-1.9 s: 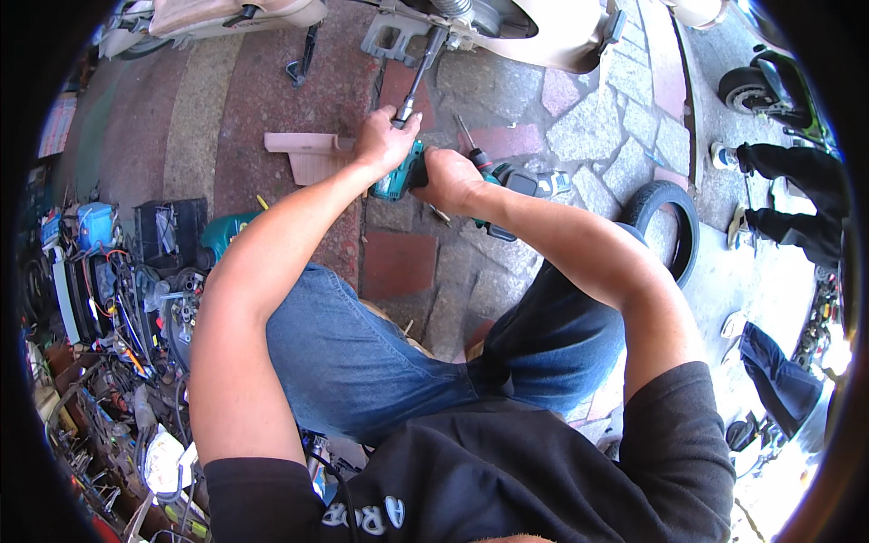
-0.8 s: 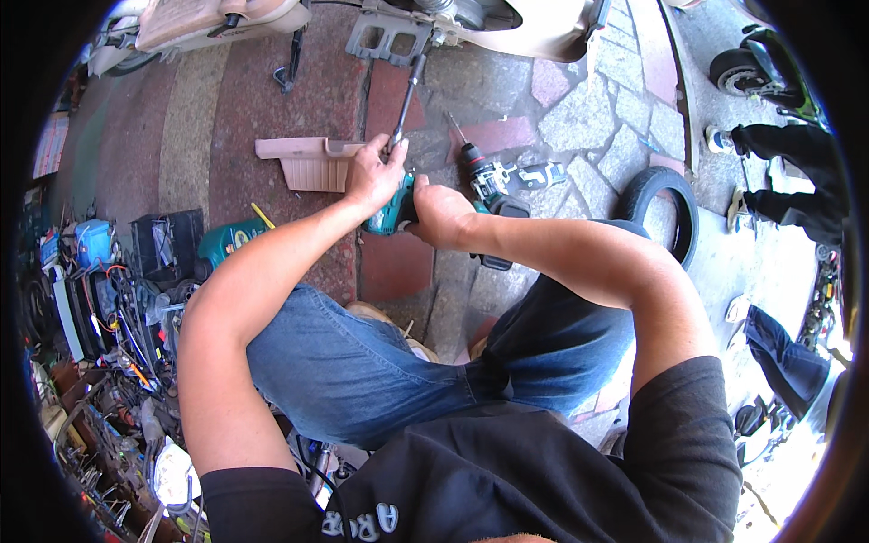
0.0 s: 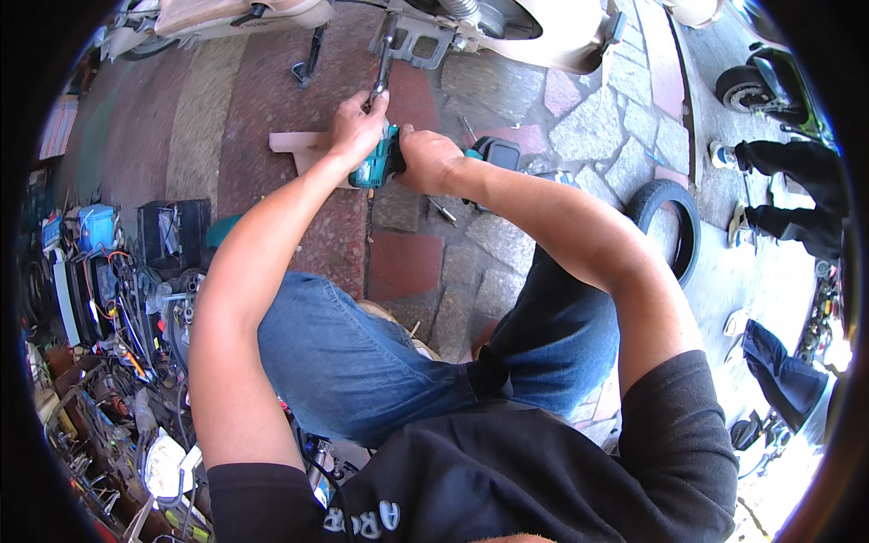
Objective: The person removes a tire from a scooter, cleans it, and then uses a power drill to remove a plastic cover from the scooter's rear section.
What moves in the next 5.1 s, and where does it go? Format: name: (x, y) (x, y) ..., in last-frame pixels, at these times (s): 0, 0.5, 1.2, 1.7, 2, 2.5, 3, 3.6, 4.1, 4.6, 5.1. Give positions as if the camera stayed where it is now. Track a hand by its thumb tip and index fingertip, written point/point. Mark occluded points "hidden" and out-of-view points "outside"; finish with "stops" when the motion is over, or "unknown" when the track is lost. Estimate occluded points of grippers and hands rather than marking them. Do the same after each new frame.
teal cordless impact wrench: (380, 157) (374, 154) (368, 155) (369, 151) (386, 181) (412, 172) (410, 167) stops
long steel socket extension: (384, 57) (381, 58) (384, 48) (382, 44) (391, 69) (430, 69) (437, 56) (433, 60) stops
left hand: (386, 93)/(380, 108) (381, 89)/(373, 101) (388, 95)/(369, 109) (391, 51)/(391, 65) (395, 83)/(404, 94) (430, 74)/(439, 87) (431, 67)/(440, 81) (419, 51)/(429, 60) (417, 55)/(420, 60) stops
right hand: (399, 178)/(411, 141) (390, 171)/(404, 135) (383, 174)/(401, 147) (394, 171)/(406, 141) (419, 198)/(424, 169) (438, 202)/(451, 167) (435, 197)/(449, 162) (432, 193)/(446, 160) (427, 192)/(443, 163) stops

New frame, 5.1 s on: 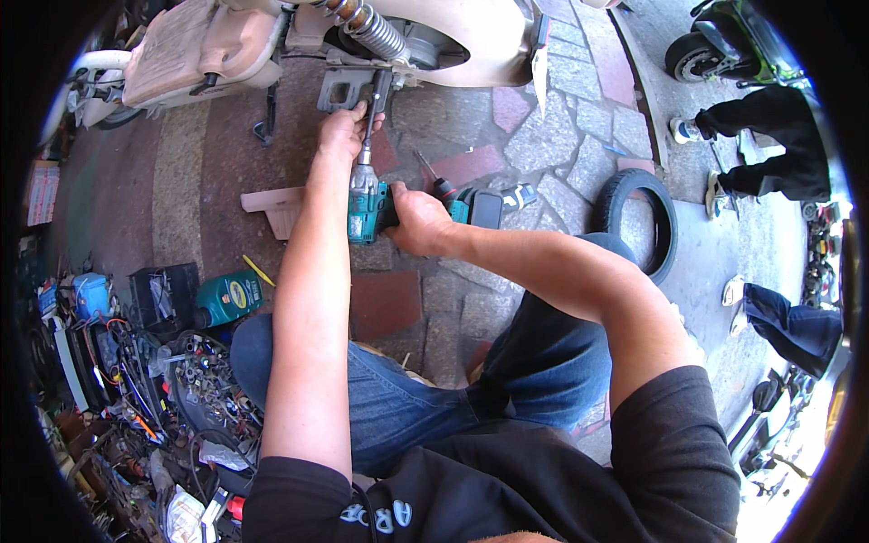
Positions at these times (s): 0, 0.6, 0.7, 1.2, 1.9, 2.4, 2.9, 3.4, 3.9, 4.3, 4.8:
teal cordless impact wrench: (369, 208) (372, 204) (372, 204) (369, 205) (366, 208) (368, 247) (382, 270) (386, 273) (404, 270) (409, 267) (395, 226)
gray metal footrest bracket: (352, 90) (353, 87) (354, 88) (351, 88) (352, 90) (351, 142) (332, 186) (296, 195) stops
long steel socket extension: (375, 105) (376, 102) (376, 102) (375, 103) (373, 105) (369, 159) (361, 196) (333, 211) (377, 179) (345, 166) (362, 142)
left hand: (362, 101)/(370, 105) (365, 99)/(373, 102) (366, 99)/(373, 102) (365, 99)/(372, 102) (363, 104)/(375, 108) (360, 152)/(368, 152) (341, 185)/(345, 183) (304, 200)/(305, 197) (388, 193)/(367, 196) (355, 174)/(356, 174) (367, 145)/(374, 148)
right hand: (391, 233)/(402, 197) (392, 226)/(401, 194) (392, 226)/(401, 195) (381, 231)/(395, 204) (380, 234)/(392, 202) (391, 271)/(397, 235) (410, 288)/(402, 257) (417, 279)/(396, 250) (435, 277)/(423, 255) (444, 277)/(430, 247) (430, 239)/(416, 200)

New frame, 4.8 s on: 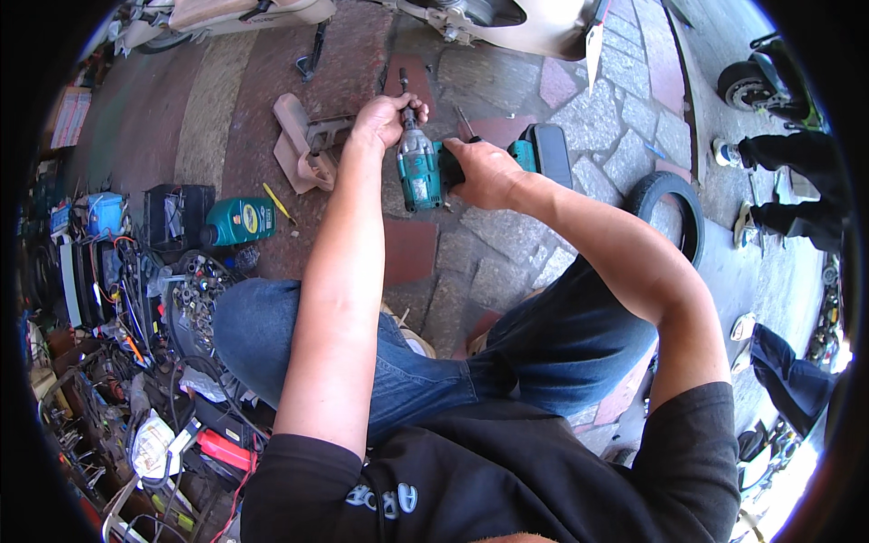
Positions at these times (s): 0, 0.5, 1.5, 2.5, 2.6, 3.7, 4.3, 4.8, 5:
teal cordless impact wrench: (424, 171) (421, 171) (391, 128) (375, 127) (375, 127) (369, 125) stops
long steel socket extension: (405, 88) (402, 82) (390, 39) stops
left hand: (409, 91)/(416, 96) (416, 93)/(418, 98) (398, 63)/(403, 72) (383, 94)/(364, 116) (383, 94)/(365, 116) (376, 94)/(353, 113) (383, 86)/(361, 97) (400, 17)/(409, 17) (401, 12)/(413, 13)
right hand: (457, 190)/(449, 149) (444, 194)/(446, 159) (410, 148)/(417, 110) (384, 147)/(400, 118) (384, 148)/(399, 119) (372, 146)/(395, 117) (380, 146)/(397, 119) stops

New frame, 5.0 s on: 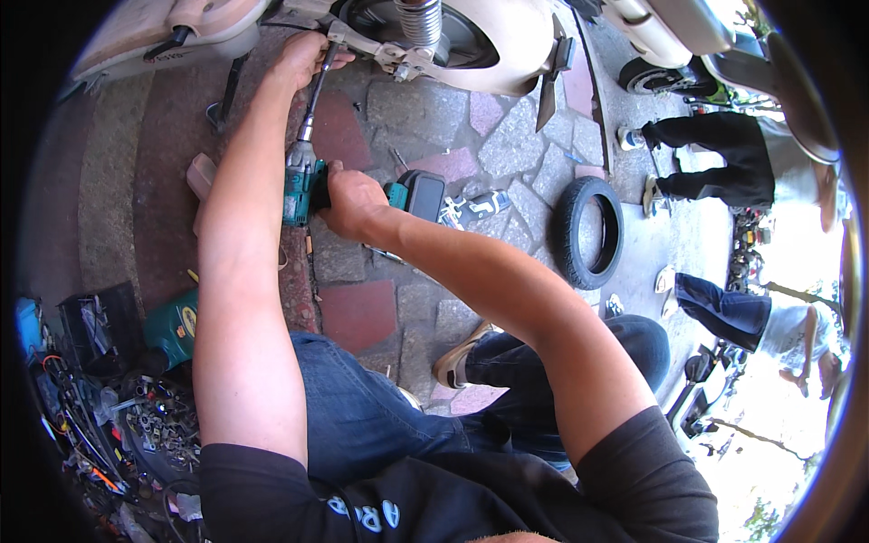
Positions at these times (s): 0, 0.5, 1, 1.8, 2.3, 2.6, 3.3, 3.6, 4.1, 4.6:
teal cordless impact wrench: (303, 187) (302, 187) (302, 188) (303, 188) (304, 190) (303, 191) (348, 256) (397, 298) (419, 310) (408, 280)
long steel socket extension: (320, 79) (319, 80) (320, 80) (322, 79) (322, 82) (322, 83) (332, 155) (355, 199) (391, 210) (390, 187)
left hand: (327, 40)/(340, 40) (329, 36)/(342, 40) (330, 37)/(342, 40) (329, 37)/(341, 39) (330, 37)/(341, 39) (329, 37)/(340, 40) (338, 43)/(340, 41) (332, 56)/(333, 34) (314, 71)/(314, 43) (284, 120)/(272, 126)
right hand: (322, 212)/(338, 174) (319, 213)/(334, 179) (327, 213)/(339, 179) (329, 213)/(342, 177) (330, 214)/(343, 182) (329, 218)/(340, 184) (376, 273)/(373, 232) (429, 313)/(417, 271) (457, 332)/(445, 284) (444, 304)/(435, 254)

